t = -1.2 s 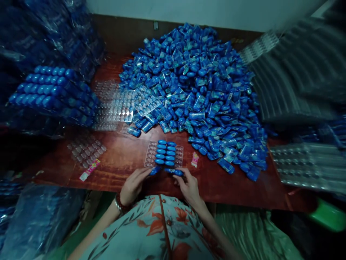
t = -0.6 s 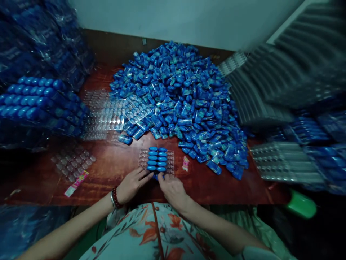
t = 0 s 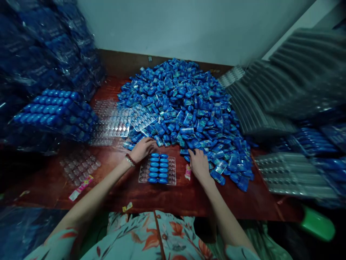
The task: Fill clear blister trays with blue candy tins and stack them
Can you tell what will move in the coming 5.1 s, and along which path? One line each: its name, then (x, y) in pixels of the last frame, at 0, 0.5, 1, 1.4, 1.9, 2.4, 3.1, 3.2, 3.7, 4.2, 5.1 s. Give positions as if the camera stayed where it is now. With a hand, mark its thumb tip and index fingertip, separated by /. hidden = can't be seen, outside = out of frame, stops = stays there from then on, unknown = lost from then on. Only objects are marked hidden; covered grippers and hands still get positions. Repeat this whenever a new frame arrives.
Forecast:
blue candy tin: hidden (161, 146) (141, 152) (145, 152) (145, 151) (148, 151) (146, 154) stops
blue candy tin: (184, 152) (187, 166) (173, 160) (172, 159) (171, 156) (171, 154) (171, 159) stops
blue candy tin: hidden hidden hidden hidden hidden hidden hidden (166, 137) (132, 157) (144, 159) (146, 162)
blue candy tin: hidden hidden hidden hidden hidden hidden (191, 153) (189, 161) (171, 165) (171, 162) (173, 167)
left hand: (153, 146)/(157, 143) (158, 146)/(159, 144) (139, 154)/(138, 148) (143, 160)/(149, 156) (142, 155)/(147, 154) (145, 154)/(150, 155) (166, 138)/(168, 137) (164, 139)/(166, 137) (128, 161)/(130, 156) (142, 163)/(148, 163) (156, 145)/(161, 137)
right hand: (192, 156)/(189, 150) (191, 169)/(187, 163) (181, 162)/(174, 157) (179, 162)/(175, 158) (181, 160)/(173, 157) (171, 158)/(167, 156) (192, 155)/(194, 149) (192, 163)/(194, 158) (176, 171)/(171, 164) (180, 166)/(171, 163) (176, 153)/(174, 146)

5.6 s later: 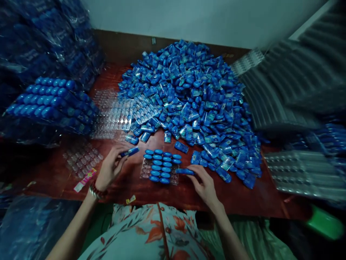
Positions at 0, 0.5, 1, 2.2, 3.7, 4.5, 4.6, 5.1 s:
blue candy tin: (130, 152) (146, 164) (148, 159) stops
blue candy tin: (186, 172) (178, 169) (178, 166) stops
blue candy tin: hidden hidden hidden (141, 168) (148, 166) stops
blue candy tin: hidden hidden hidden hidden (151, 143) (147, 174) stops
blue candy tin: hidden hidden hidden hidden (201, 175) (179, 180) (178, 179) (178, 177)
left hand: (127, 157)/(129, 150) (142, 169)/(150, 163) (146, 158)/(153, 152) (136, 172)/(138, 167) (149, 146)/(155, 142) (139, 183)/(148, 174) (139, 185)/(149, 176) (141, 181)/(151, 175)
right hand: (190, 174)/(187, 170) (182, 173)/(173, 169) (187, 165)/(181, 157) (187, 181)/(177, 173) (199, 175)/(199, 169) (184, 184)/(179, 176) (184, 183)/(180, 176) (186, 179)/(180, 175)

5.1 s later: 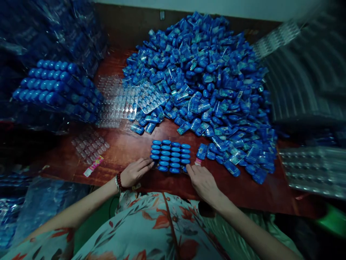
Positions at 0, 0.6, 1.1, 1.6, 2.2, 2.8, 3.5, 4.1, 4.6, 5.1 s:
clear blister tray: (170, 159) (170, 159) (170, 159) (170, 159) (170, 159) (170, 159) (169, 154) (171, 154) (11, 91) (4, 65)
blue candy tin: hidden hidden hidden (131, 159) (151, 168) (149, 165) hidden hidden hidden hidden
blue candy tin: hidden hidden (201, 147) (195, 154) (203, 170) (182, 174) hidden hidden hidden hidden
left hand: (146, 171)/(157, 165) (150, 161)/(160, 158) (186, 132)/(195, 129) (127, 163)/(126, 155) (142, 175)/(155, 167) (147, 171)/(155, 169) (161, 162)/(157, 143) (153, 154)/(156, 140) outside (41, 125)/(32, 126)
right hand: (192, 171)/(186, 166) (183, 171)/(183, 163) (205, 155)/(198, 144) (199, 165)/(194, 153) (208, 172)/(209, 167) (192, 181)/(182, 173) (182, 164)/(187, 149) (191, 157)/(196, 144) (17, 38)/(17, 25) (62, 41)/(68, 50)

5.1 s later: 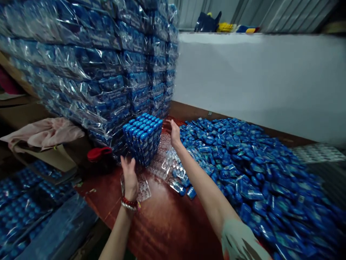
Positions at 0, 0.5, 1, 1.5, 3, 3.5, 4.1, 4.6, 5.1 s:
clear blister tray: hidden hidden hidden (276, 180) outside stops
clear blister tray: (172, 166) (172, 170) (167, 170) (166, 170) (171, 214) stops
blue candy tin: hidden hidden hidden hidden (221, 256) outside outside (253, 258) outside
left hand: (132, 160)/(121, 156) (170, 169)/(168, 162) (177, 181)/(176, 171) (180, 187)/(180, 175) (206, 242)/(197, 241) outside/(249, 254) (241, 257)/(248, 258) (237, 251)/(238, 247) outside
right hand: (168, 122)/(162, 122) (167, 146)/(166, 145) (181, 153)/(179, 144) (273, 183)/(288, 176) outside outside outside outside outside

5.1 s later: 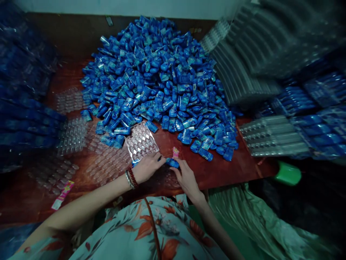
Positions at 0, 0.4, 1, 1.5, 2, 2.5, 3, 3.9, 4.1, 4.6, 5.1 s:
clear blister tray: (165, 177) (165, 177) (165, 177) (165, 177) (165, 177) (165, 177) (165, 177) (158, 166) (158, 165) (152, 171) (152, 171)
blue candy tin: (162, 159) (161, 160) (155, 162) stops
blue candy tin: (172, 163) (168, 160) (165, 161) stops
blue candy tin: hidden hidden hidden (150, 128) (145, 130) (146, 170) (152, 170) (153, 164) (153, 163) (146, 165) (146, 165)
blue candy tin: hidden hidden (183, 140) (181, 147) (174, 172) (164, 169) (164, 171) (164, 166) (164, 164) (157, 163) (157, 163)
blue candy tin: hidden hidden hidden hidden (183, 146) (183, 146) (183, 146) (183, 146) (183, 146) (183, 146) (189, 156)
left hand: (157, 163)/(163, 162) (158, 164)/(163, 161) (139, 145)/(138, 138) (153, 132)/(151, 126) (144, 133)/(147, 128) (146, 173)/(149, 165) (150, 181)/(154, 178) (150, 187)/(156, 180) (149, 187)/(156, 180) (139, 168)/(139, 155) (135, 171)/(136, 163)
right hand: (173, 167)/(173, 158) (175, 161)/(171, 160) (182, 143)/(185, 134) (182, 141)/(184, 137) (181, 173)/(178, 168) (172, 172)/(164, 167) (172, 179)/(163, 172) (167, 187)/(158, 180) (168, 186)/(158, 179) (181, 159)/(173, 152) (187, 156)/(186, 149)

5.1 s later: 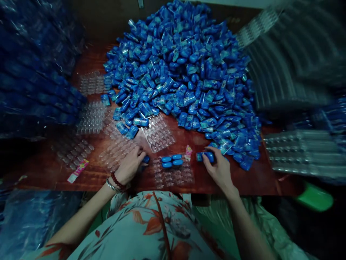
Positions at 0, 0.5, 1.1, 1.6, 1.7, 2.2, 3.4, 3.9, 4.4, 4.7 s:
blue candy tin: (145, 160) (145, 165) (159, 166) (162, 161) (163, 160) (157, 163) stops
blue candy tin: (205, 157) (178, 168) (171, 166) (172, 161) (172, 161) (168, 165) stops
blue candy tin: hidden hidden hidden hidden hidden hidden (131, 117) (155, 170) (157, 168) (158, 166)
blue candy tin: hidden hidden hidden hidden hidden hidden (190, 169) (170, 171) (170, 171) (167, 168)
left hand: (146, 162)/(147, 154) (144, 169)/(148, 164) (157, 172)/(161, 170) (161, 168)/(164, 166) (163, 167)/(166, 165) (140, 128)/(147, 121) (134, 123)/(132, 118) (148, 175)/(154, 168) (157, 175)/(161, 171) (151, 166)/(155, 160)
right hand: (203, 156)/(202, 149) (188, 178)/(176, 168) (178, 171)/(171, 165) (175, 166)/(169, 162) (175, 166)/(169, 160) (188, 145)/(186, 137) (190, 174)/(192, 168) (179, 176)/(169, 169) (170, 174)/(163, 168) (180, 163)/(174, 154)

